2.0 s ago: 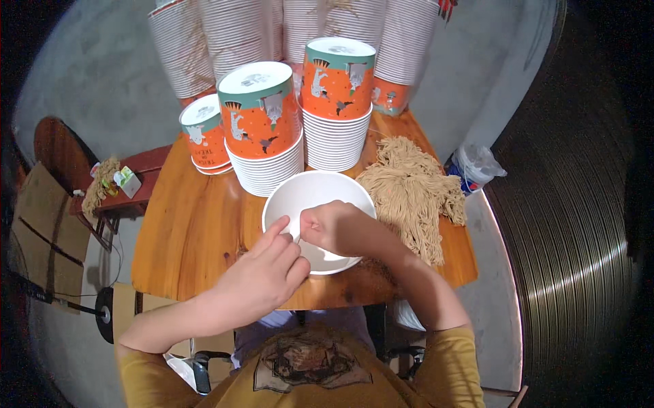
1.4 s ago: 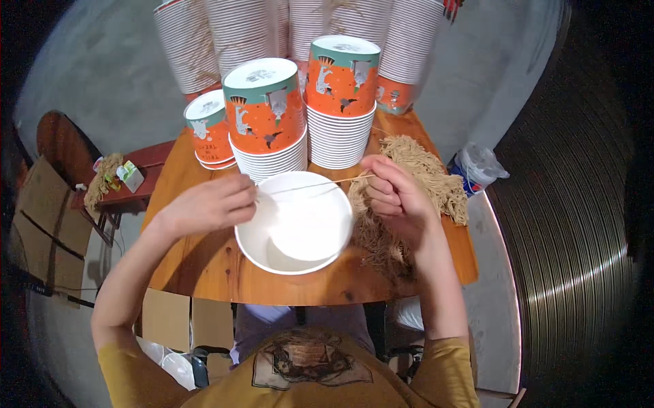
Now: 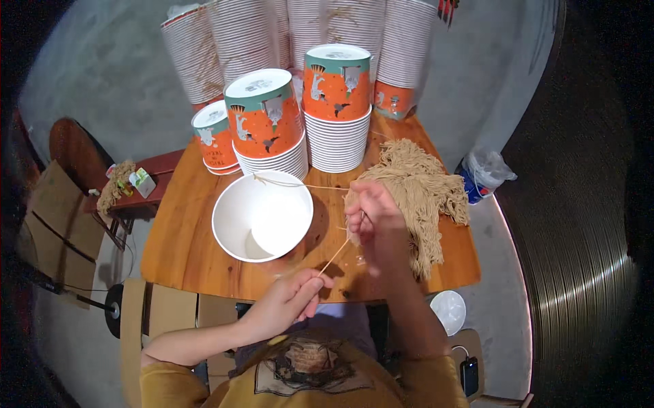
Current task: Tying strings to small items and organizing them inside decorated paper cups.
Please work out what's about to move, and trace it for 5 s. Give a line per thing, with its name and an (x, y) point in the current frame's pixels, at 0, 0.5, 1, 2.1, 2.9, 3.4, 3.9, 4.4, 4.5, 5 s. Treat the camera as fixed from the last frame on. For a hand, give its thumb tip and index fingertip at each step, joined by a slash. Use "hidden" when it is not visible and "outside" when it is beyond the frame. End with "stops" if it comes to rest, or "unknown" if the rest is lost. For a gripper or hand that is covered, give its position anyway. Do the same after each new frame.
orange paper bucket with white interior: (263, 216) (263, 216) (262, 208) (272, 213) (286, 199) (290, 197) stops
piece of tan string: (349, 204) (308, 284) (326, 239) (280, 202) (327, 228) (339, 233) (337, 229) (339, 228) (338, 227) (326, 231)
left hand: (319, 280)/(330, 288) (301, 298)/(302, 301) (267, 255)/(270, 239) (266, 207)/(274, 207) (298, 245)/(303, 234) (296, 243)/(299, 233) (299, 242)/(313, 226) (304, 227)/(313, 217) (308, 225)/(316, 218) (306, 210)/(300, 210)
right hand: (364, 193)/(352, 188) (311, 297)/(302, 276) (329, 259)/(331, 257) (293, 233)/(291, 223) (311, 245)/(314, 243) (320, 247)/(325, 247) (317, 245)/(323, 246) (317, 241)/(322, 244) (317, 241)/(323, 243) (319, 240)/(324, 234)

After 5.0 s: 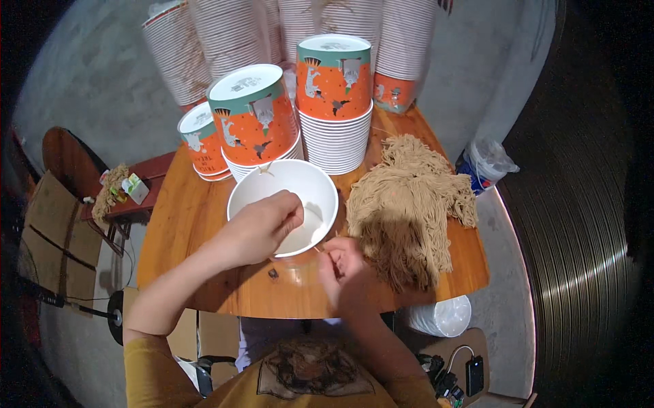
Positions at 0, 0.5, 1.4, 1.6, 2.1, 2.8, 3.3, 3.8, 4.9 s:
orange paper bucket with white interior: (283, 206) (281, 197) (285, 205) (293, 210) (300, 207) stops
piece of tan string: (325, 246) (316, 217) (341, 218) (346, 208) (331, 224) (348, 244) (327, 251) (335, 243) (351, 239)
left hand: (302, 224)/(295, 223) (310, 234)/(317, 215) (324, 240)/(321, 234) (328, 253)/(327, 247) (336, 242)/(341, 239) (344, 236)/(345, 241) (348, 239)/(347, 243) (339, 237)/(343, 233) (339, 249)/(344, 245)
right hand: (318, 255)/(323, 248) (318, 230)/(316, 233) (348, 197)/(340, 194) (347, 171)/(336, 172) (330, 193)/(323, 190) (354, 255)/(359, 245) (340, 259)/(343, 251) (344, 260)/(342, 245) (348, 245)/(355, 238)

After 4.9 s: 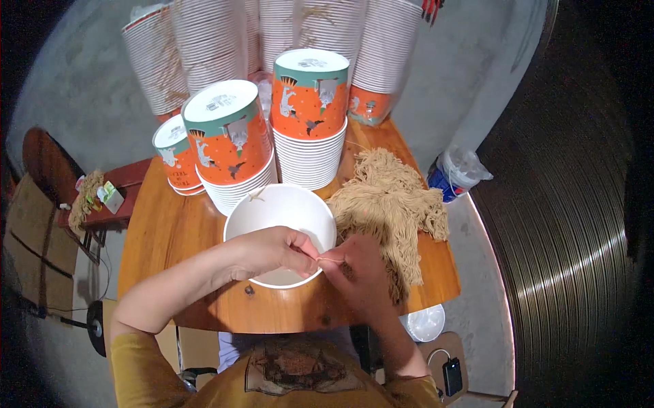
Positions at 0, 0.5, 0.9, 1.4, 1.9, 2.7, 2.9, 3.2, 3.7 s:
piece of tan string: (326, 259) (321, 255) (319, 253) (320, 253) (322, 254) (317, 250) (318, 250) (316, 250) (313, 255)
left hand: (315, 269)/(320, 264) (307, 254)/(307, 249) (301, 250)/(310, 236) (312, 254)/(309, 252) (312, 256)/(307, 250) (311, 251)/(313, 232) (308, 249)/(311, 228) stops
right hand: (324, 265)/(330, 259) (318, 259)/(326, 254) (320, 256)/(328, 251) (320, 260)/(328, 254) (321, 259)/(329, 252) (321, 258)/(326, 252) (323, 256)/(327, 250) stops

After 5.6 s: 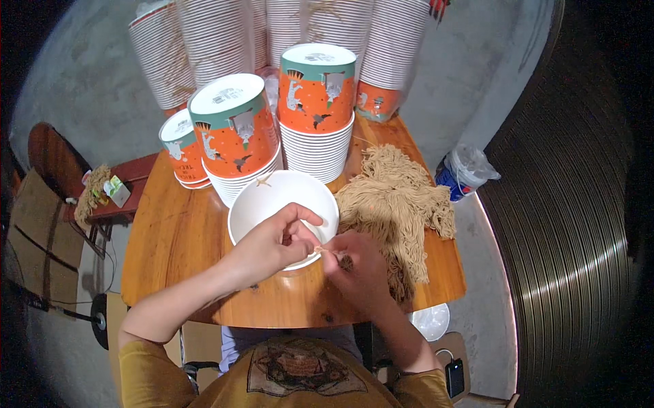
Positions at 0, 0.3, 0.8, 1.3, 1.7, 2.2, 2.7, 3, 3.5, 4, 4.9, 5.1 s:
orange paper bucket with white interior: (283, 218) (284, 218) (284, 217) (286, 215) (285, 216) (283, 216) (278, 218) (275, 220) (267, 221) (258, 223) (262, 225) (264, 226)
piece of tan string: (321, 249) (320, 248) (320, 246) (321, 244) (317, 246) (316, 246) (313, 247) (310, 249) (303, 250) (298, 252) (306, 253) (311, 255)
left hand: (311, 248)/(317, 226) (311, 250)/(314, 233) (313, 249)/(310, 242) (312, 242)/(307, 238) (306, 242)/(303, 243) (310, 248)/(304, 250) (307, 251)/(304, 252) (302, 248)/(304, 252) (300, 256)/(299, 251) (293, 256)/(295, 255) (297, 248)/(302, 253) (298, 247)/(302, 251)
right hand: (325, 258)/(330, 246) (326, 256)/(333, 249) (327, 254)/(331, 250) (330, 250)/(331, 243) (323, 249)/(329, 245) (320, 250)/(326, 245) (320, 249)/(325, 247) (315, 253)/(318, 247) (309, 254)/(313, 250) (304, 257)/(307, 256) (312, 258)/(313, 249) (318, 256)/(318, 247)

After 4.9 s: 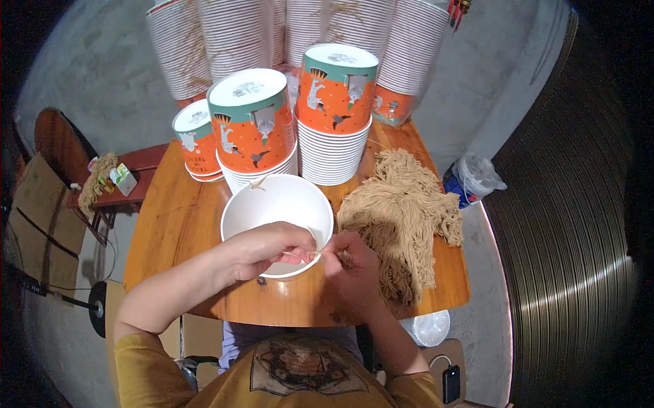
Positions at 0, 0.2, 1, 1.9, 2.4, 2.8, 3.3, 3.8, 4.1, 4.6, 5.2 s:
orange paper bucket with white interior: (277, 222) (278, 223) (277, 224) (284, 221) (289, 224) (293, 225) (293, 223) (292, 221) (293, 221) (298, 224) (301, 218)
piece of tan string: (319, 252) (323, 254) (321, 244) (334, 247) (322, 214) (335, 231) (324, 222) (336, 225) (337, 227) (338, 235) (334, 224)
left hand: (311, 246)/(315, 252) (311, 246)/(315, 250) (318, 253)/(318, 254) (311, 243)/(314, 244) (320, 241)/(319, 244) (328, 234)/(329, 235) (335, 249)/(331, 255) (335, 245)/(331, 250) (334, 247)/(331, 250) (335, 244)/(336, 247) (328, 245)/(332, 242)
right hand: (324, 258)/(326, 248) (330, 255)/(331, 247) (324, 239)/(326, 232) (345, 230)/(354, 226) (331, 243)/(349, 238) (346, 275)/(345, 267) (338, 231)/(339, 229) (341, 257)/(349, 252) (345, 255)/(350, 252) (332, 259)/(335, 255) (339, 260)/(343, 246)

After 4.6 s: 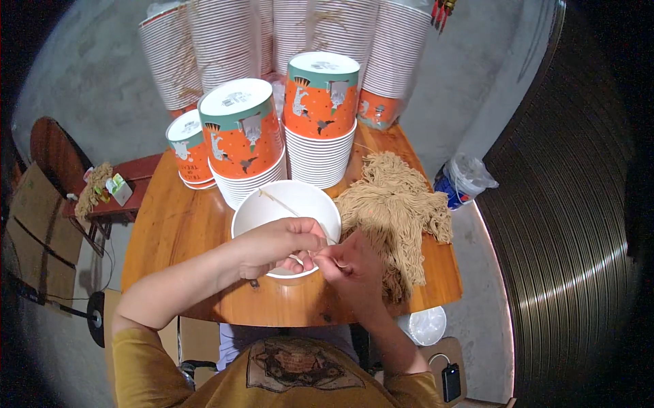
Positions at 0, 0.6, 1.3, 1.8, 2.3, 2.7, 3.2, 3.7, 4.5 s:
left hand: (323, 244)/(324, 246) (316, 244)/(320, 242) (312, 249)/(312, 243) (314, 249)/(309, 245) (317, 248)/(317, 228) (317, 247)/(319, 222) (319, 256)/(324, 232) (305, 251)/(310, 251) (309, 254)/(314, 256)

